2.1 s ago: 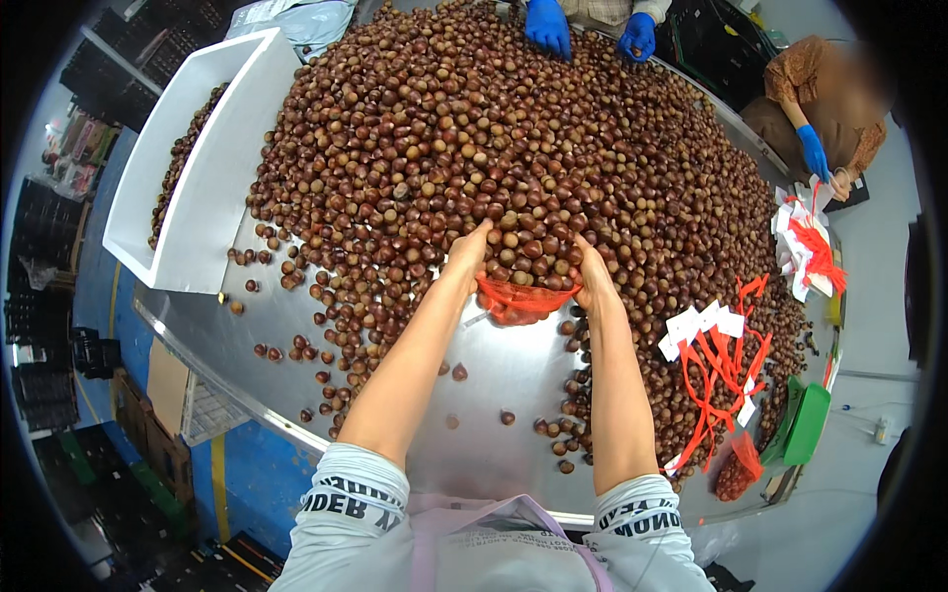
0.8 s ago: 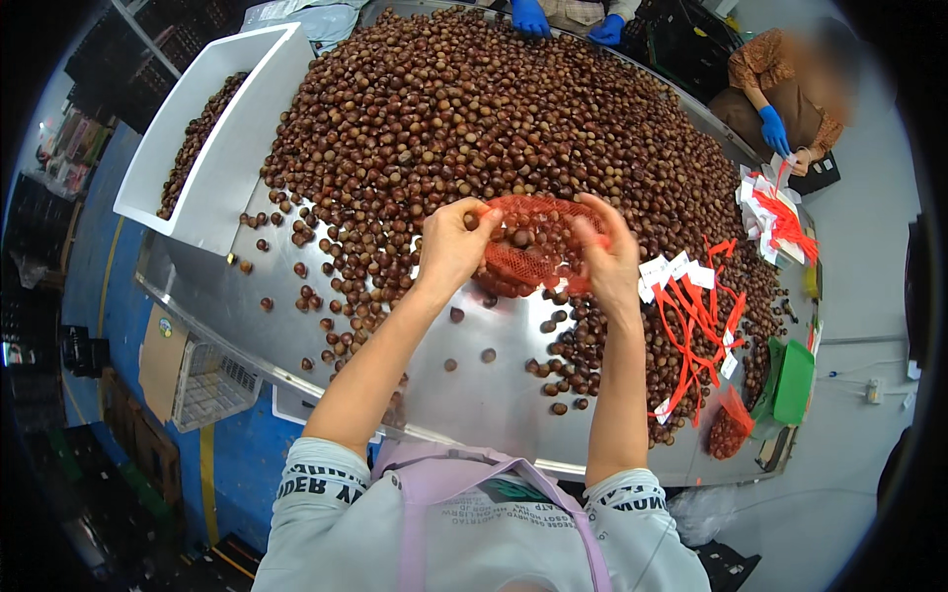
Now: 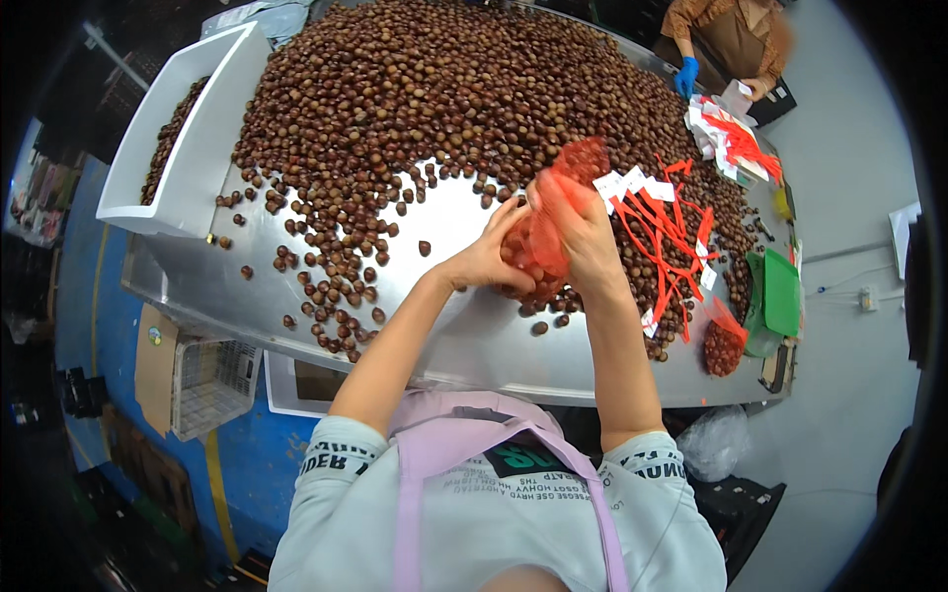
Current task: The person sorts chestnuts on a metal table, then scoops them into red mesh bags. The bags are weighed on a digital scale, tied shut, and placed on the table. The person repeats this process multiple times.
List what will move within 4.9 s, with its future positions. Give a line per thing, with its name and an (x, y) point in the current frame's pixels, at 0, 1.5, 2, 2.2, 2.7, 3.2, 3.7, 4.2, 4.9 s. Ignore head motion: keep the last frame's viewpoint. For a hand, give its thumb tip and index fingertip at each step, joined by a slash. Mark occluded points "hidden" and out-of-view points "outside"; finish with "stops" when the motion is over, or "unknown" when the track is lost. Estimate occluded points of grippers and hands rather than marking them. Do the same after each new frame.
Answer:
red mesh bag of chestnuts: (542, 244) (530, 363) (524, 326) (530, 301) (542, 305) (601, 320) (684, 330) (780, 319) (776, 296)
red mesh bag of chestnuts: (723, 343) (723, 343) (723, 343) (723, 343) (723, 343) (723, 343) (745, 354) (695, 323) (695, 323)
left hand: (527, 286)/(530, 211) (540, 316)/(565, 346) (544, 319)/(559, 300) (538, 319)/(554, 252) (560, 311)/(556, 287) (600, 311)/(604, 300) (708, 288)/(699, 299) (805, 284)/(798, 291) (794, 285)/(790, 280)
right hand: (545, 169)/(531, 199) (545, 276)/(514, 283) (578, 234)/(564, 271) (575, 258)/(549, 284) (573, 254)/(560, 280) (677, 277)/(657, 308) (738, 340)/(748, 326) (721, 345)/(725, 337) (726, 381)/(728, 377)

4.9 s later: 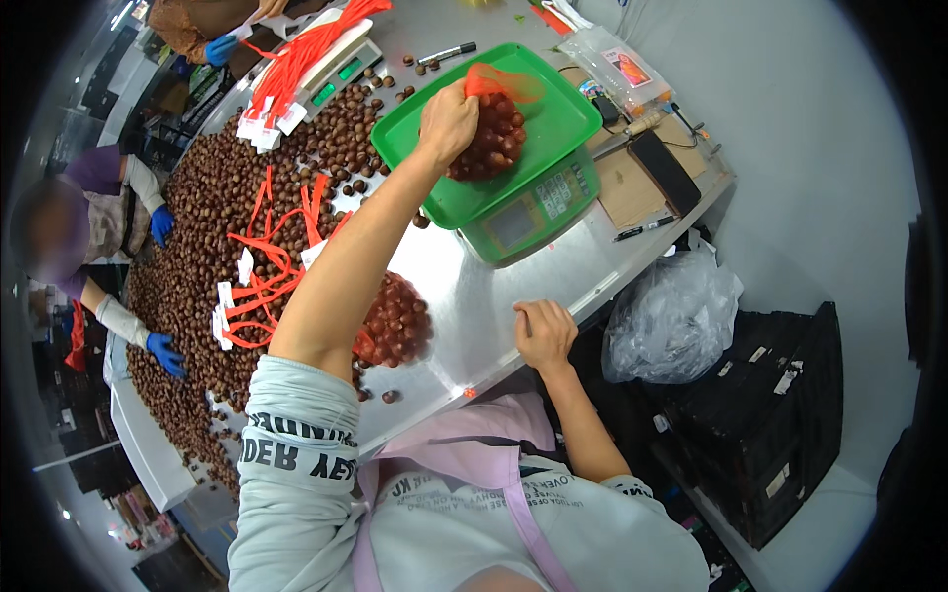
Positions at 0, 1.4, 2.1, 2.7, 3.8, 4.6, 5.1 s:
red mesh bag of chestnuts: (486, 133) (471, 136) (471, 136) (462, 128) (459, 141) (464, 149) (457, 142)
left hand: (474, 93)/(476, 89) outside (378, 388)/(384, 377) (490, 136)/(484, 141) (520, 159)/(512, 156) (555, 189)/(547, 187) (488, 153)/(489, 160)
right hand: (525, 313)/(522, 308) (554, 178)/(552, 166) (561, 70)/(566, 74) (488, 93)/(518, 129) (481, 142)/(472, 129) (456, 144)/(450, 108) (467, 130)/(472, 122)

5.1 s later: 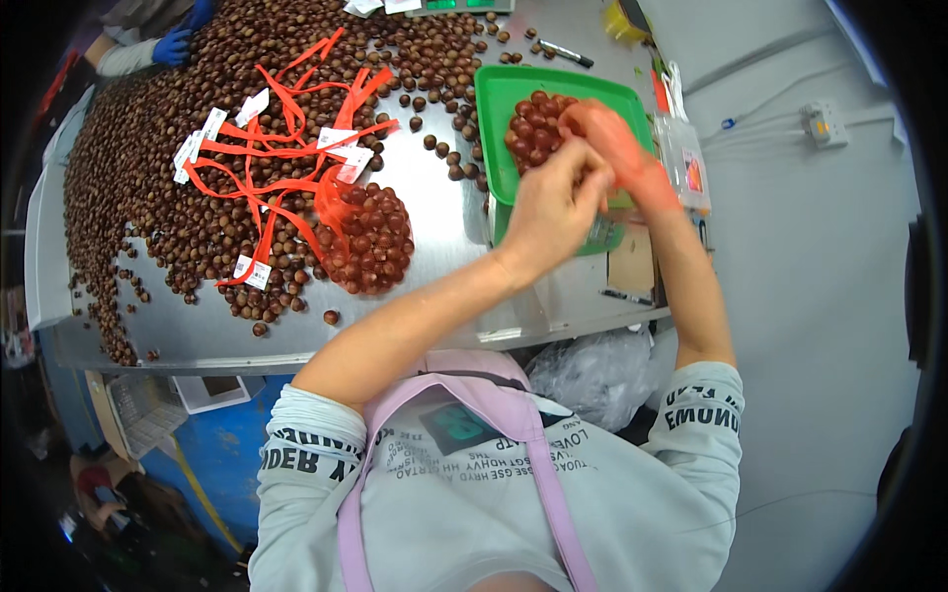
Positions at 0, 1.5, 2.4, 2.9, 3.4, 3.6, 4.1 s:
red mesh bag of chestnuts: (364, 237) (364, 237) (364, 237) (364, 237) (362, 230) (347, 198) (338, 199)
handful of chestnuts: hidden (469, 305) (249, 232) hidden hidden hidden hidden
left hand: (602, 172)/(597, 178) (429, 247)/(448, 257) (245, 207)/(247, 199) (278, 173)/(255, 158) (409, 271)/(413, 250) (378, 238)/(387, 218) (477, 219)/(485, 185)
right hand: (564, 131)/(569, 127) (450, 308)/(444, 308) (460, 297)/(457, 292) (496, 282)/(493, 277) (632, 243)/(634, 235) (627, 245)/(628, 236) (617, 254)/(618, 247)

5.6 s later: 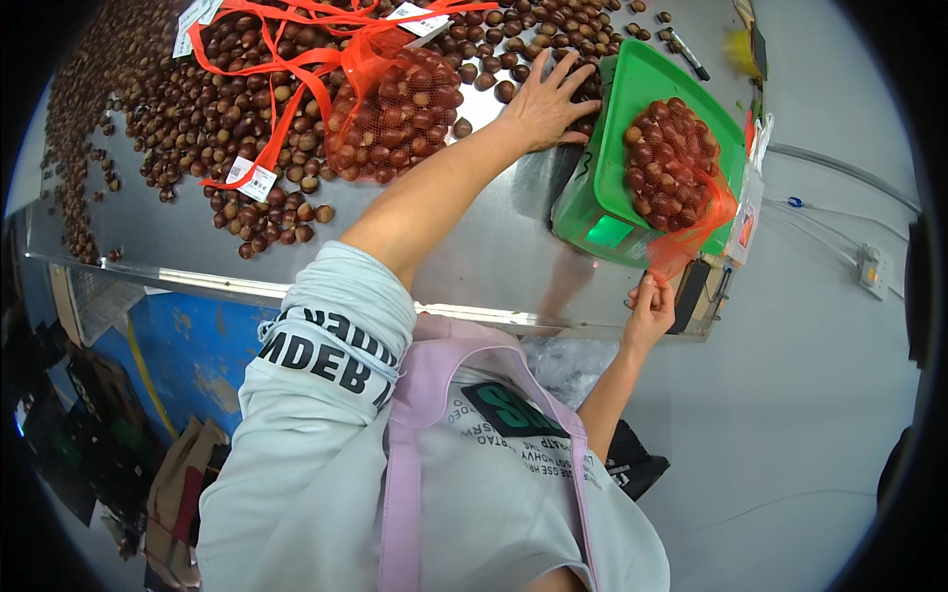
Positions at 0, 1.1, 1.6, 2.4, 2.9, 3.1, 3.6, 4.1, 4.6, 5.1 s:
red mesh bag of chestnuts: (673, 166) (673, 166) (673, 166) (671, 159) (683, 171) (685, 168) (688, 170) (683, 175) (702, 175) (676, 161)
left hand: (583, 134)/(595, 102) (420, 188)/(428, 175) (380, 218)/(387, 210) (493, 227)/(490, 174) (687, 217)/(682, 210) (683, 232)/(681, 221) (691, 261)/(692, 244) (703, 164)/(696, 188) (751, 210)/(733, 213) (756, 243)/(742, 235)
right hand: (649, 276)/(649, 270) (628, 278)/(628, 271) (662, 272)/(666, 263) (701, 199)/(713, 177) (708, 234)/(718, 219) (694, 232)/(699, 217) (706, 227)/(700, 214) (740, 250)/(729, 243) (748, 292)/(752, 285) (720, 225)/(706, 202)

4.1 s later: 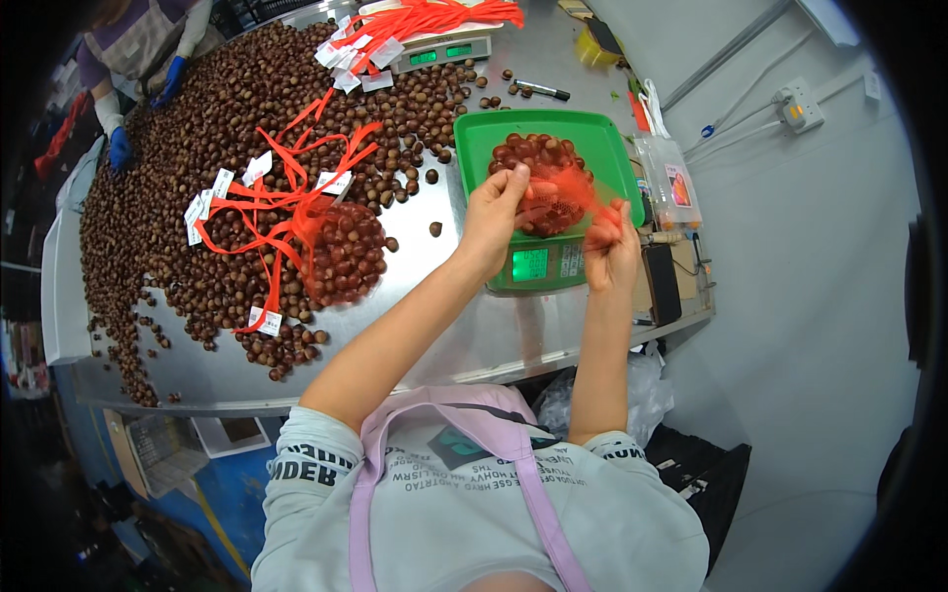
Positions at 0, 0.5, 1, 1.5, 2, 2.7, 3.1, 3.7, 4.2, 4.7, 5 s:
left hand: (525, 165)/(539, 185) (585, 164)/(585, 179) (605, 182)/(599, 188) (576, 196)/(565, 196) (527, 132)/(540, 149) (593, 166)/(589, 179) (596, 152)/(594, 168) (624, 238)/(634, 223) (623, 299)/(628, 290) (526, 302)/(532, 294) (482, 311)/(489, 303)
right hand: (631, 202)/(615, 204) (594, 219)/(594, 211) (585, 196)/(569, 189) (631, 182)/(624, 181) (638, 173)/(629, 172) (601, 175)/(605, 167) (580, 191)/(574, 177) (558, 166)/(548, 151) (558, 173)/(547, 151) (538, 164)/(544, 152) (545, 162)/(539, 153)

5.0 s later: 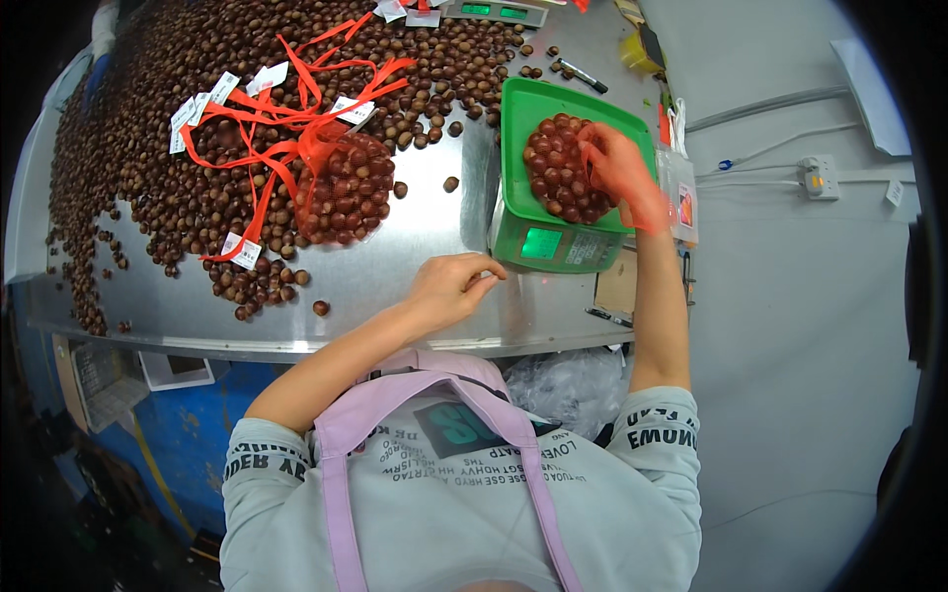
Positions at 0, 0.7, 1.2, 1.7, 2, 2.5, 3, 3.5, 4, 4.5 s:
handful of chestnuts: hidden hidden (605, 157) (708, 314) (666, 341) (642, 335) (614, 326) (564, 308) (602, 298) (610, 180)
left hand: (494, 282)/(502, 275) (476, 292)/(483, 285) (472, 293)/(478, 287) (470, 303)/(475, 299) (471, 312)/(476, 307) (469, 316)/(474, 312) (474, 315)/(475, 310) (589, 270)/(612, 235) (611, 244)/(609, 236) (634, 235)/(643, 227)
right hand: (585, 150)/(580, 139) (560, 146)/(561, 123) (594, 156)/(591, 136) (703, 305)/(706, 287) (664, 338)/(668, 320) (635, 331)/(639, 310) (610, 320)/(606, 302) (576, 296)/(566, 280) (613, 281)/(594, 273) (624, 172)/(610, 161)

